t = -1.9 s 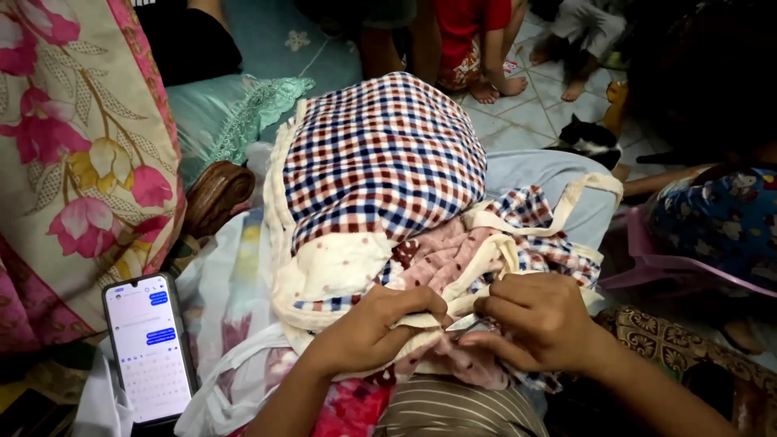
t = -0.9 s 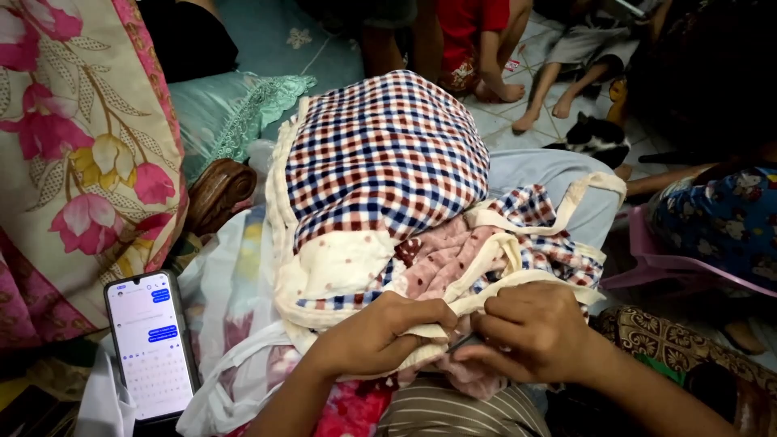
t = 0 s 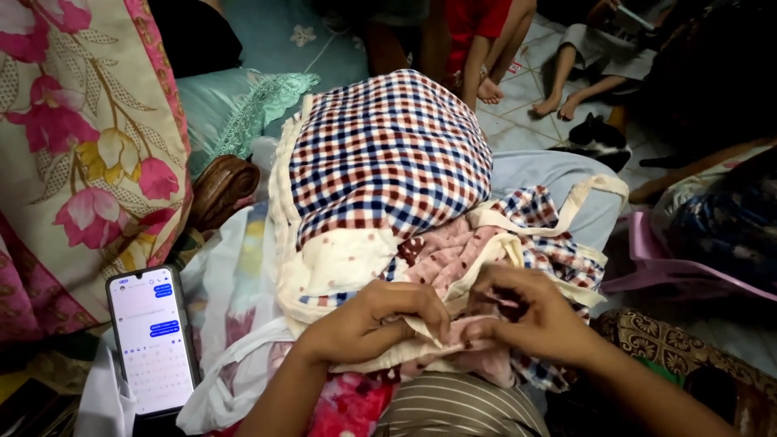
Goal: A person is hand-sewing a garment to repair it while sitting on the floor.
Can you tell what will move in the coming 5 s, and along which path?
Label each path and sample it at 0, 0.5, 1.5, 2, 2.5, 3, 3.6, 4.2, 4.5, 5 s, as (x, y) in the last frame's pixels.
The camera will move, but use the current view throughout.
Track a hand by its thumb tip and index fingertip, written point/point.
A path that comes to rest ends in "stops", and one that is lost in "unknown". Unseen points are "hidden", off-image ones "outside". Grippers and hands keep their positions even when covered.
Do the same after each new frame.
pink dotted and plaid garment with cream trim: (483, 274) (488, 278) (489, 277) (489, 278) (490, 277) (490, 277) (489, 278) (495, 286) stops
small thread snips: (475, 338) (478, 336) (468, 340) (469, 342) (482, 336) (470, 346) (492, 340) (537, 357) (506, 393) (504, 380)
left hand: (399, 339)/(434, 337) (413, 335)/(445, 332) (421, 336)/(453, 328) (420, 337)/(452, 330) (421, 333)/(453, 325) (430, 334)/(455, 332) (417, 335)/(444, 325) (409, 358)/(410, 342) (468, 354)/(441, 323) (430, 315)/(423, 322)
right hand: (470, 327)/(479, 313) (470, 346)/(489, 322) (457, 349)/(489, 328) (461, 346)/(486, 323) (475, 341)/(502, 325) (456, 353)/(491, 336) (473, 372)/(481, 334) (500, 329)/(495, 318) (479, 343)/(486, 337) (476, 334)/(490, 326)

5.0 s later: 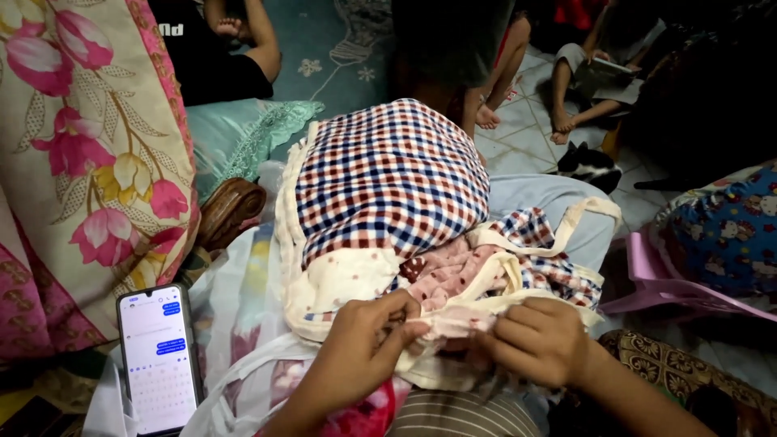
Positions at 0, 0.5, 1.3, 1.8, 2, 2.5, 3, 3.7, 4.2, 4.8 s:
small thread snips: (496, 388) (493, 373) (471, 337) (465, 339) (472, 338) (476, 333) (474, 336) stops
left hand: (424, 326)/(418, 333) (442, 339)/(419, 336) (438, 353)/(431, 337) (440, 358)/(435, 337) (441, 355)/(436, 331) (443, 356)/(439, 334) (445, 362)/(446, 335) stops
right hand: (471, 345)/(484, 337) (467, 418)/(463, 370) (460, 345)/(478, 325) (456, 340)/(478, 332) (467, 348)/(480, 325) (481, 339)/(495, 324) (468, 345)/(492, 334) (462, 346)/(485, 338) (468, 348)/(491, 335) (471, 350)/(492, 338)

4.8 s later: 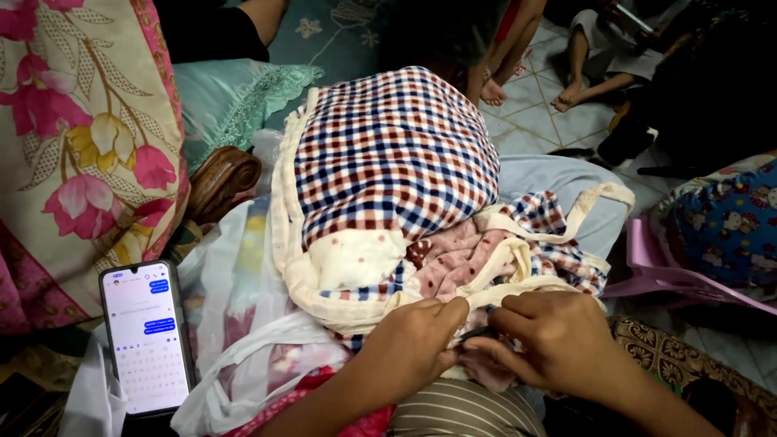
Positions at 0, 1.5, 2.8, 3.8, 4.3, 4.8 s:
small thread snips: (481, 333) (503, 370) (498, 324) (493, 332) (490, 331) (492, 349)
left hand: (452, 355)/(452, 326) (461, 355)/(442, 345) (466, 348)/(446, 304) (471, 354)/(446, 311) (463, 350)/(446, 297) (467, 341)/(454, 301)
right hand: (479, 341)/(500, 329) (503, 340)/(503, 340) (500, 334)/(509, 323) (484, 340)/(497, 333) (476, 334)/(505, 330) (487, 347)/(483, 327)

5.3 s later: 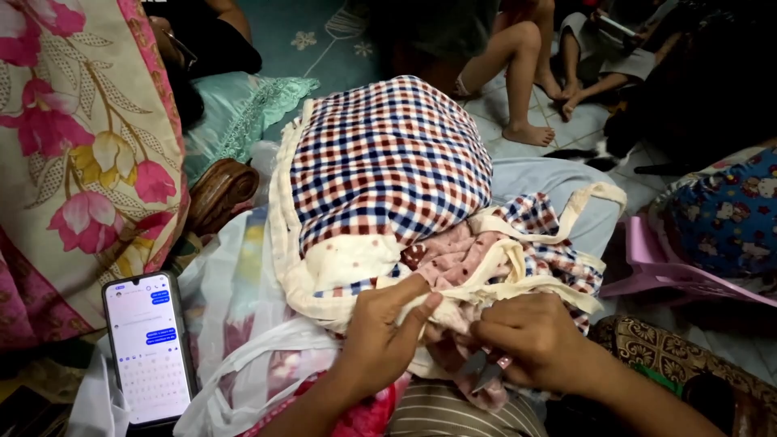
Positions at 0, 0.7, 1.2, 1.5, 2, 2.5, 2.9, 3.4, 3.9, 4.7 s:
small thread snips: (489, 365) (486, 357) (500, 329) (493, 323) (512, 306) (494, 317) (489, 329) (486, 340) stops
left hand: (436, 303)/(435, 317) (435, 309)/(440, 298) (441, 328)/(445, 312) (435, 327)/(442, 308) (436, 320)/(440, 302) (436, 324)/(438, 304) (439, 339)/(442, 315) (445, 352)/(446, 331) stops
right hand: (484, 343)/(483, 341) (498, 334)/(489, 332) (489, 354)/(497, 326) (484, 338)/(490, 325) (501, 315)/(507, 305) (481, 332)/(502, 322) (478, 343)/(495, 333) (475, 359)/(469, 335) (478, 352)/(495, 341) (478, 354)/(490, 346)

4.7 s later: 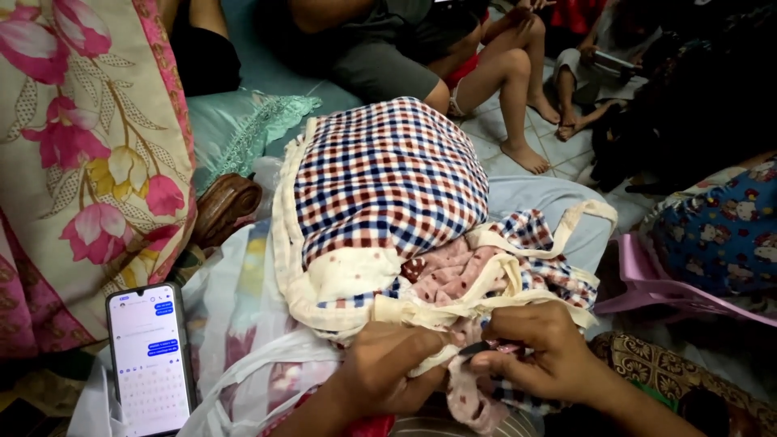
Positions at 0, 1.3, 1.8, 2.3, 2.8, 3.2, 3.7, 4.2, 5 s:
small thread snips: (487, 347) (471, 363) (515, 353) (488, 344) (484, 342) (482, 339) (512, 347) (480, 378) (513, 361)
left hand: (443, 364)/(450, 343) (387, 308)/(363, 281) (441, 350)/(417, 326) (453, 383)/(458, 390) (446, 390)/(451, 393) (453, 387)/(447, 387) (434, 335)/(417, 344) (424, 333)/(421, 321) (416, 362)/(409, 375)
right hand: (477, 363)/(489, 356) (474, 371)/(462, 361) (519, 370)/(499, 341) (481, 350)/(486, 324) (479, 347)/(483, 321) (475, 344)/(481, 324) (491, 353)/(490, 326) (492, 378)/(481, 368) (493, 371)/(489, 375)

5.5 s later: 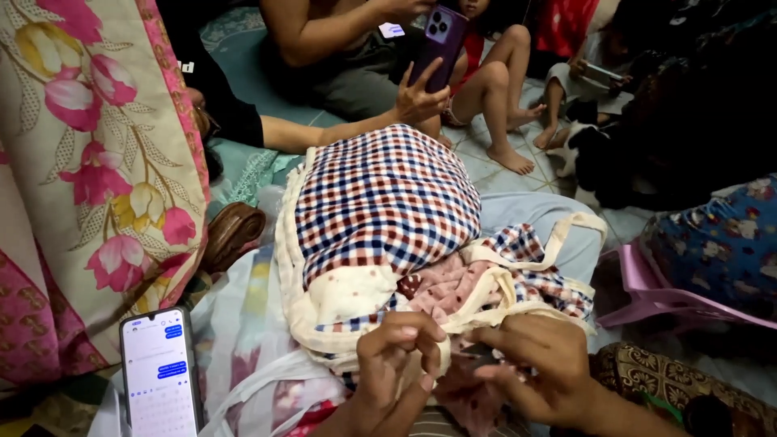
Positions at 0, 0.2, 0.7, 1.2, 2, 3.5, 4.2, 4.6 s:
small thread snips: (486, 354) (468, 365) (465, 367) (462, 359) (472, 356) (495, 315) (482, 357) (474, 362)
left hand: (430, 376)/(410, 331) (431, 375)/(408, 320) (436, 369)/(405, 313) (435, 361)/(404, 305) (436, 365)/(413, 297) (425, 362)/(445, 361) (418, 366)/(453, 353) (422, 366)/(454, 353)
right hand: (475, 371)/(470, 337) (464, 373)/(463, 344) (462, 373)/(465, 345) (463, 364)/(468, 339) (470, 363)/(467, 340) (473, 332)/(467, 338) (475, 367)/(494, 344) (466, 373)/(488, 346)

